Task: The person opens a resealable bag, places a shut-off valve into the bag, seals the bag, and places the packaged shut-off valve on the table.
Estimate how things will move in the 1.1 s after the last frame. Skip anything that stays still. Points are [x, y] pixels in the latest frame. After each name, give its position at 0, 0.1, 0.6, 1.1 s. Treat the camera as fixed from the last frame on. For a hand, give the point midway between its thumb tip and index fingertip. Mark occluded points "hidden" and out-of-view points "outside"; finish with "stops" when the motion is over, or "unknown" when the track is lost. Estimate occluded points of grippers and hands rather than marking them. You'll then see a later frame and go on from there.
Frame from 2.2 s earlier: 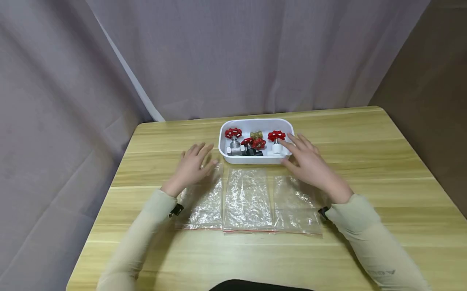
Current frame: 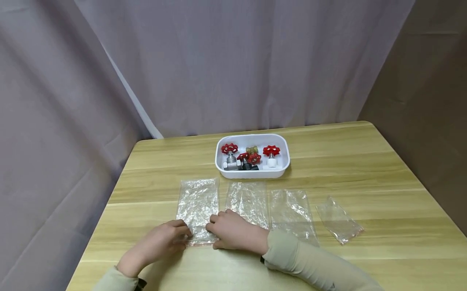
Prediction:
clear resealable plastic bag: [198, 211] [198, 211] [198, 209] [198, 198]
left hand: [197, 241] [197, 240] [194, 238] [194, 222]
right hand: [219, 237] [220, 236] [220, 232] [216, 215]

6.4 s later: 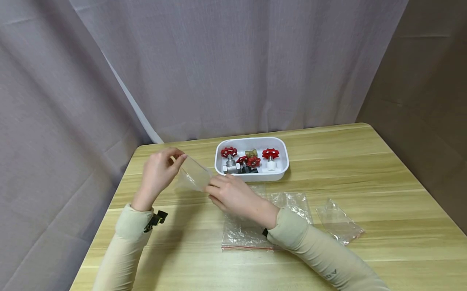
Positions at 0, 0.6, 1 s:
right hand: [215, 194] [215, 196] [220, 179]

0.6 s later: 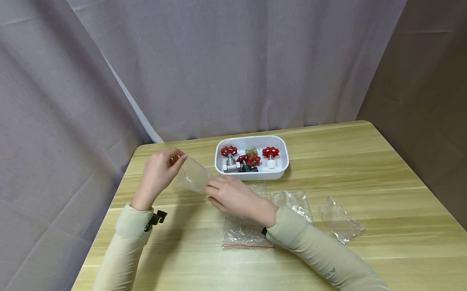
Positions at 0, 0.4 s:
right hand: [215, 195] [220, 178]

